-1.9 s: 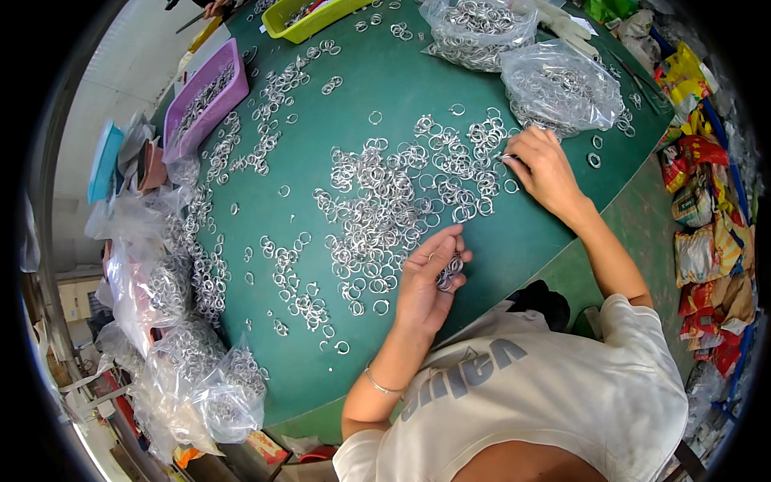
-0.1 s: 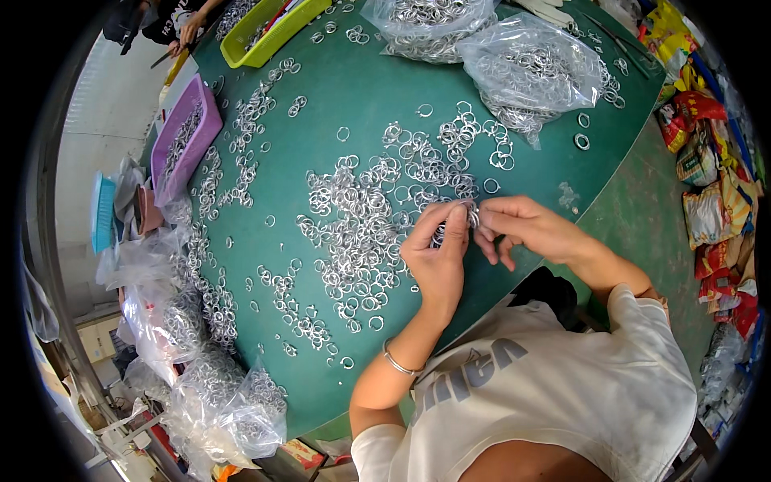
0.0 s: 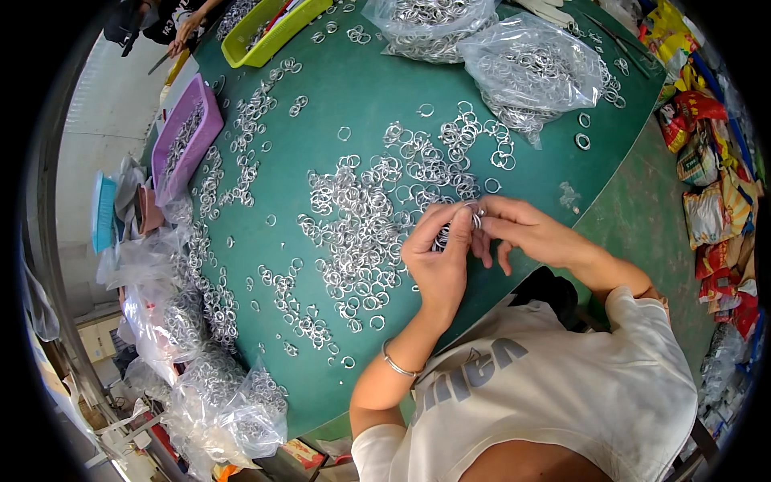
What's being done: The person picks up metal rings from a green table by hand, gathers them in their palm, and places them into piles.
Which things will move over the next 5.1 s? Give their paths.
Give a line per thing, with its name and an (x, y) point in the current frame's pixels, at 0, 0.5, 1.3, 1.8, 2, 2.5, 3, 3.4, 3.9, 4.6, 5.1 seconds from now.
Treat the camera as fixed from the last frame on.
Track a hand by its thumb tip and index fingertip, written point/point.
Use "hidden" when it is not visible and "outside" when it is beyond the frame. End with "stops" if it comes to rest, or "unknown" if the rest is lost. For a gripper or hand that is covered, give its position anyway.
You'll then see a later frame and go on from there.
handful of silver metal rings: (441, 237) (436, 240) (400, 242) (450, 279) (459, 281) (461, 271) (435, 275) (413, 286) (409, 278) (428, 287) (436, 304)
silver metal ring: (476, 218) (474, 218) (534, 178) hidden hidden hidden hidden hidden hidden hidden hidden
cluster of silver metal rings: (445, 157) (445, 157) (445, 157) (445, 157) (445, 157) (445, 157) (426, 188) (413, 195) (413, 195) (413, 195) (386, 212)
left hand: (465, 209)/(474, 208) (455, 213)/(467, 215) (422, 221)/(421, 211) (456, 241)/(470, 239) (461, 244)/(479, 244) (447, 231)/(469, 231) (422, 243)/(434, 247) (390, 257)/(398, 264) (382, 257)/(395, 252) (419, 260)/(428, 249) (436, 272)/(454, 265)
right hand: (485, 213)/(480, 231) (482, 228)/(481, 219) (533, 176)/(511, 171) (498, 190)/(492, 180) (494, 199)/(488, 185) (486, 260)/(471, 253) (445, 225)/(430, 208) (441, 151)/(422, 136) (434, 274)/(428, 267) (452, 116)/(454, 122) (405, 232)/(381, 207)

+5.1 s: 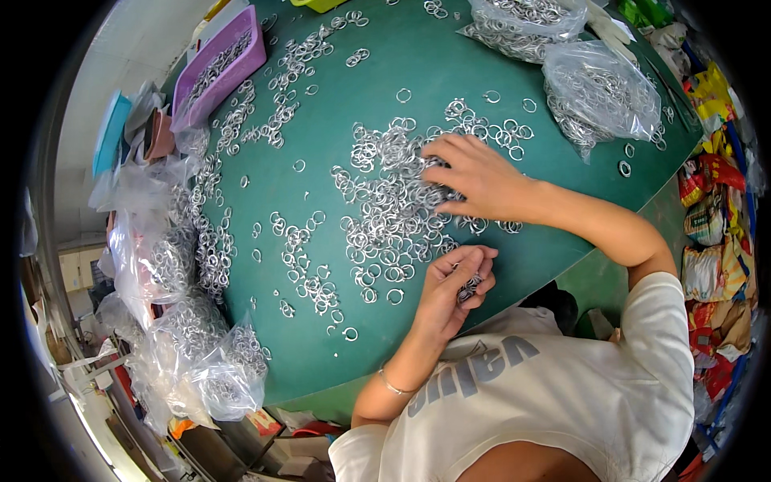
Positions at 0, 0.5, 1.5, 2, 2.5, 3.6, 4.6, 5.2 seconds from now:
handful of silver metal rings: (467, 287) (437, 282) (426, 258) (414, 249) (431, 267) (414, 254) (431, 264) hidden
cluster of silver metal rings: (441, 181) (496, 143) stops
silver metal ring: hidden hidden (466, 212) (449, 226) (455, 231) (455, 237) stops
left hand: (476, 254)/(492, 252) (458, 271)/(466, 262) (454, 242)/(447, 223) (433, 227)/(441, 227) (431, 231)/(443, 223) (440, 236)/(443, 235) (452, 246)/(444, 237) (441, 248)/(441, 243)
right hand: (444, 208)/(428, 177) (513, 102)/(515, 108) (472, 206)/(457, 201) (460, 225)/(448, 223) (465, 232)/(464, 224) (468, 242)/(465, 230) (458, 232)/(456, 233) (462, 242)/(463, 227)

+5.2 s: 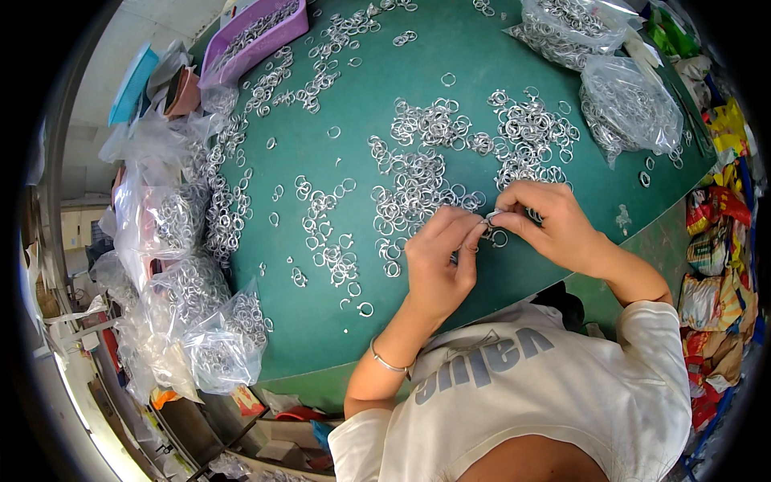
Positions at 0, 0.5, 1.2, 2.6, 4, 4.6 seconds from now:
handful of silver metal rings: hidden hidden (450, 243) (439, 308) (359, 294) (378, 306)
silver metal ring: (493, 218) (491, 222) (490, 222) (475, 282) (420, 230) (406, 251)
left hand: (478, 224)/(479, 220) (475, 227)/(477, 224) (480, 228)/(484, 242) (462, 289)/(470, 301) (330, 276)/(354, 253) (351, 288)/(376, 260)
right hand: (499, 220)/(501, 206) (502, 225)/(496, 209) (503, 228)/(509, 223) (479, 287)/(491, 284) (414, 218)/(402, 221) (399, 245)/(399, 246)

